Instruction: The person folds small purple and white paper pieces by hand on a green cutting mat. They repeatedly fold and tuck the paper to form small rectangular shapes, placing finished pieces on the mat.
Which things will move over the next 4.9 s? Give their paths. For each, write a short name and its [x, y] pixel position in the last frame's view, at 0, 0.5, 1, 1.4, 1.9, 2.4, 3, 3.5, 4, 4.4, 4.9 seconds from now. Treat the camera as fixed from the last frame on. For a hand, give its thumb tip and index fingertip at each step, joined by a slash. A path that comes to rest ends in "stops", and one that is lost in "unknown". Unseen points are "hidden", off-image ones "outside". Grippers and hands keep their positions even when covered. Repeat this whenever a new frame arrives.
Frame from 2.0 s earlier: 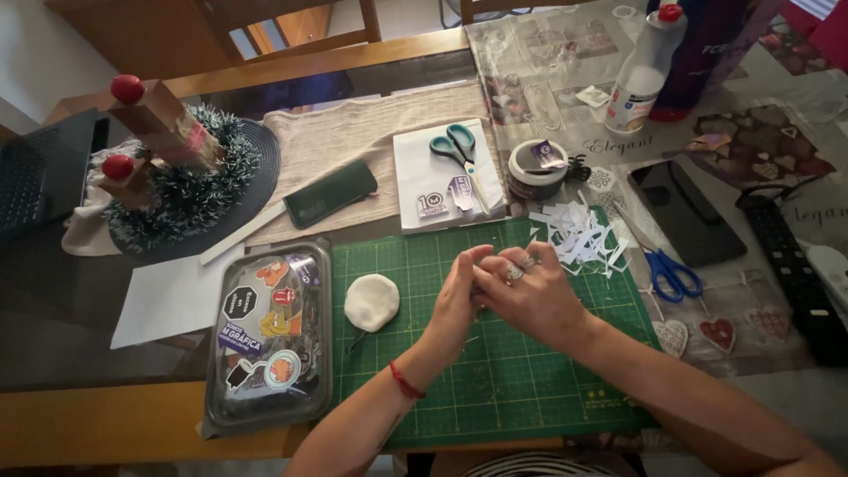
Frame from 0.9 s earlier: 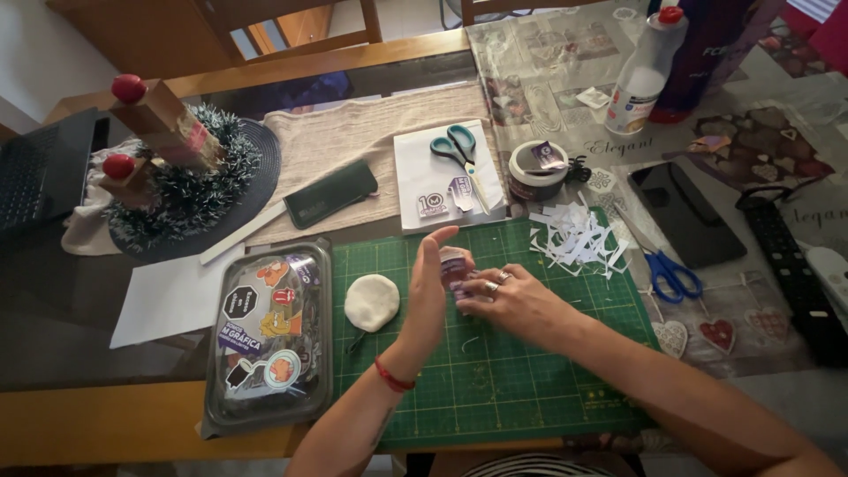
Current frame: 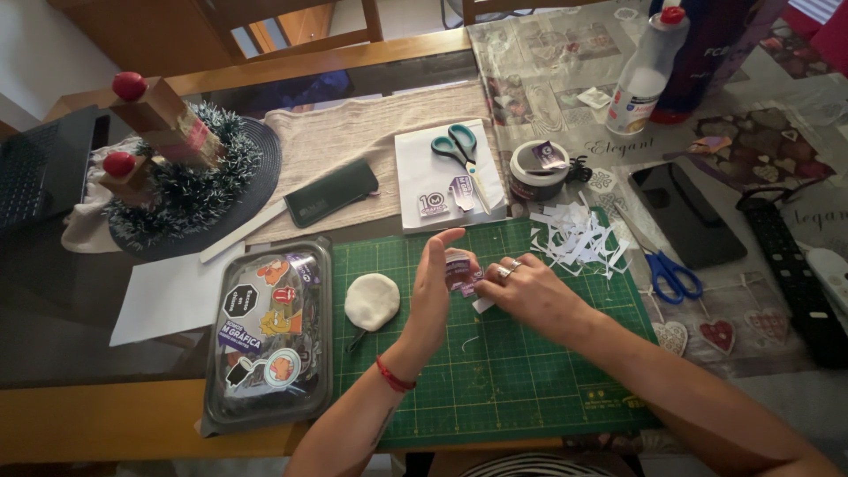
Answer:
stack of purple and white paper labels: [457, 262] [458, 263] [462, 263] [466, 268] [471, 268] [476, 270] [485, 269] [484, 271] [483, 277] hidden hidden
left hand: [430, 240]/[460, 228] [431, 241]/[462, 231] [436, 243]/[467, 234] [440, 244]/[473, 238] [447, 250]/[473, 238] [455, 254]/[481, 242] [479, 260]/[494, 247] [466, 254]/[489, 246] [467, 255]/[486, 244] [458, 254]/[484, 246] [472, 258]/[482, 239]
right hand: [489, 292]/[483, 290] [500, 268]/[495, 266] [512, 241]/[509, 236] [502, 259]/[502, 254] [477, 276]/[487, 277] [479, 272]/[490, 279] [480, 281]/[490, 263] [477, 284]/[482, 267] [476, 286]/[480, 268] [474, 280]/[475, 273] [480, 279]/[479, 268]

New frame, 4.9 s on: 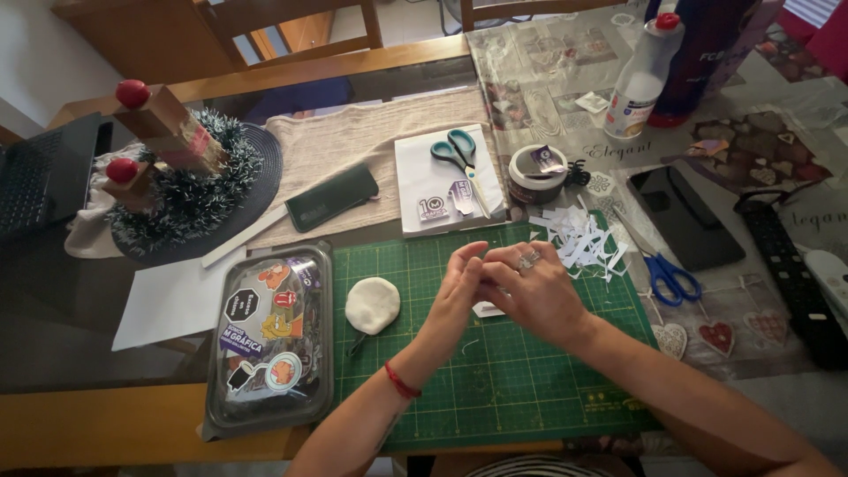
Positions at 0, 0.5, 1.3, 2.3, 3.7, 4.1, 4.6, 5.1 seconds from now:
stack of purple and white paper labels: hidden hidden hidden [474, 282] [491, 268] [494, 278] [497, 282] [500, 284]
left hand: [471, 262]/[481, 244] [479, 266]/[487, 247] [482, 270]/[484, 245] [491, 274]/[494, 241] [482, 264]/[492, 281] [483, 265]/[488, 307] [482, 272]/[491, 312] [488, 276]/[489, 314]
right hand: [479, 283]/[478, 273] [480, 286]/[481, 274] [477, 285]/[485, 279] [482, 291]/[480, 280] [500, 263]/[520, 287] [504, 269]/[518, 301] [507, 267]/[506, 295] [503, 268]/[506, 297]

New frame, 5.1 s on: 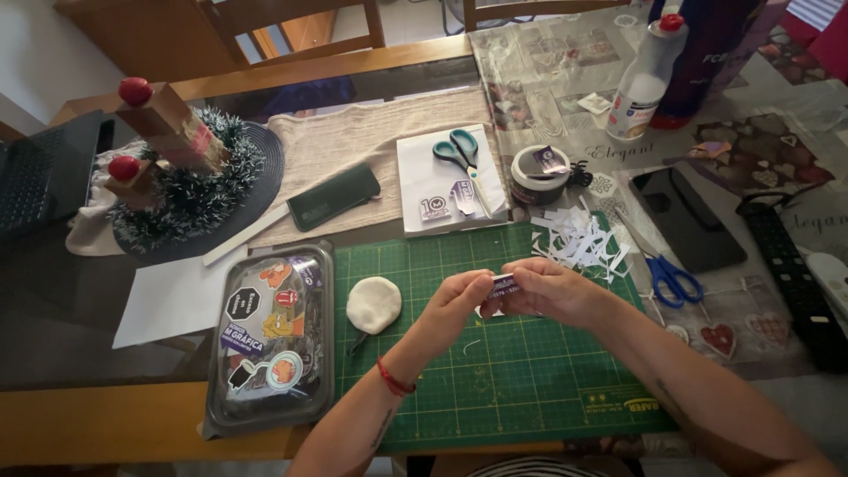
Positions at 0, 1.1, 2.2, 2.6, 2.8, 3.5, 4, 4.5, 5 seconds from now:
stack of purple and white paper labels: [504, 284] [501, 270] [504, 278] [508, 286] [506, 279] [505, 277] [494, 268] [485, 268] [490, 259]
left hand: [491, 275]/[493, 313] [486, 267]/[490, 303] [495, 275]/[498, 311] [504, 290]/[508, 320] [502, 282]/[507, 312] [499, 269]/[488, 306] [497, 272]/[489, 283] [495, 275]/[489, 277] [506, 282]/[499, 244]
right hand: [507, 267]/[510, 297] [511, 255]/[507, 292] [510, 271]/[530, 302] [513, 275]/[531, 306] [514, 267]/[524, 302] [498, 288]/[492, 268] [505, 273]/[504, 262] [502, 272]/[494, 261] [503, 279]/[492, 269]

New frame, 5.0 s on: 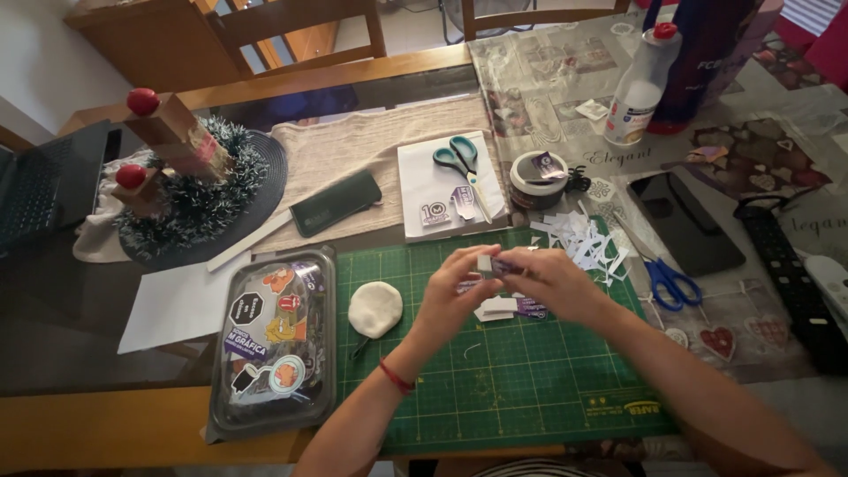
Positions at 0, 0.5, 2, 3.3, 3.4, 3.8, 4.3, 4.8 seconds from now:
stack of purple and white paper labels: [490, 265] [479, 271] hidden [492, 267] [493, 273] [496, 269] [488, 287] [485, 283]
left hand: [506, 287]/[499, 249] [500, 284]/[500, 265] [507, 291]/[512, 270] [496, 279]/[501, 252] [491, 276]/[501, 258] [493, 285]/[492, 253] [505, 299]/[505, 264] [503, 296]/[504, 268]
right hand: [503, 285]/[493, 275] [490, 302]/[477, 295] [492, 282]/[480, 292] [499, 281]/[491, 272] [499, 284]/[494, 271] [506, 274]/[497, 268] [502, 288]/[492, 286] [501, 282]/[493, 292]

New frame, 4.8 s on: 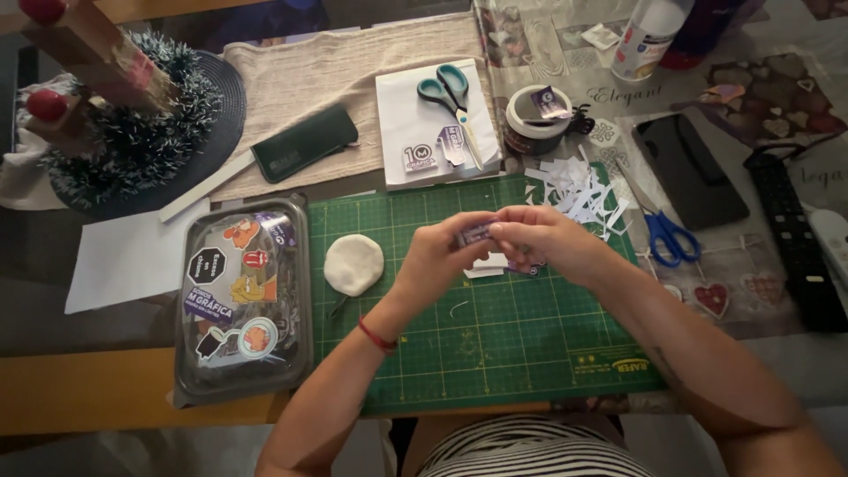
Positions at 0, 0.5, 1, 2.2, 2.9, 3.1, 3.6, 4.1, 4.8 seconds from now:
stack of purple and white paper labels: [476, 233] [463, 219] [462, 219] [462, 219] [470, 232] [472, 232] [459, 216] [446, 207] [451, 211]
small paper label with white back: hidden [507, 235] [500, 223] [506, 195] hidden hidden hidden hidden hidden
left hand: [495, 247]/[497, 217] [482, 234]/[482, 205] [481, 236]/[479, 209] [480, 235]/[479, 206] [492, 245]/[494, 219] [493, 246]/[494, 218] [479, 231]/[476, 203] [465, 220]/[459, 191] [468, 225]/[461, 196]
right hand: [493, 232]/[484, 242] [519, 218]/[504, 218] [515, 223]/[518, 217] [511, 198]/[513, 191] [486, 229]/[492, 226] [485, 231]/[491, 213] [498, 242]/[500, 229] [499, 247]/[508, 237] [501, 231]/[502, 226]

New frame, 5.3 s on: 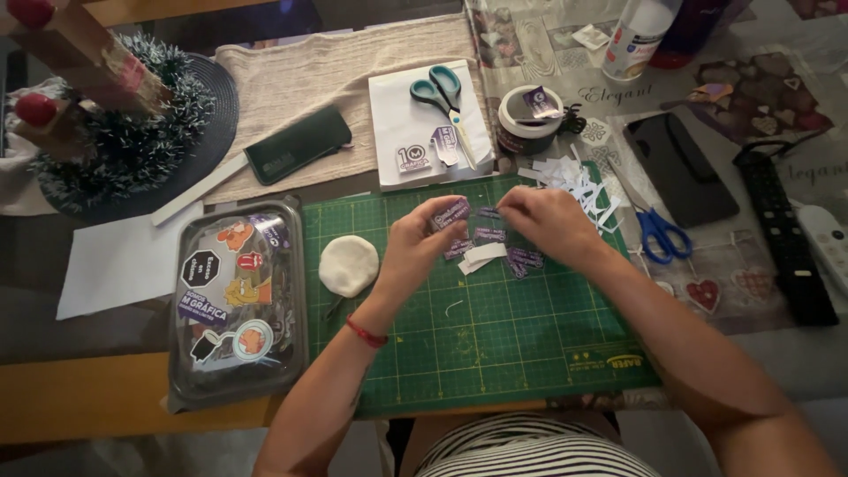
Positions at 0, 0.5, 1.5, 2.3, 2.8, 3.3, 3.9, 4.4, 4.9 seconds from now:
stack of purple and white paper labels: [449, 215] [454, 219] [459, 222] [459, 232] [462, 226] [447, 214] [448, 214] [452, 220] [452, 221]
small purple paper label: [489, 235] [489, 235] [489, 235] [489, 235] [489, 235] [489, 235] [497, 213] [469, 201] [462, 211]
left hand: [469, 229]/[463, 200] [474, 233]/[470, 206] [482, 239]/[476, 210] [483, 243]/[482, 222] [480, 242]/[480, 214] [466, 230]/[461, 201] [468, 231]/[465, 201] stops
right hand: [502, 219]/[502, 216] [505, 205]/[498, 191] [490, 203]/[476, 199] [466, 225]/[466, 221] [478, 219]/[478, 213] [497, 228]/[480, 226] [513, 208]/[514, 202] [484, 196]/[485, 201] [474, 204]/[480, 210]

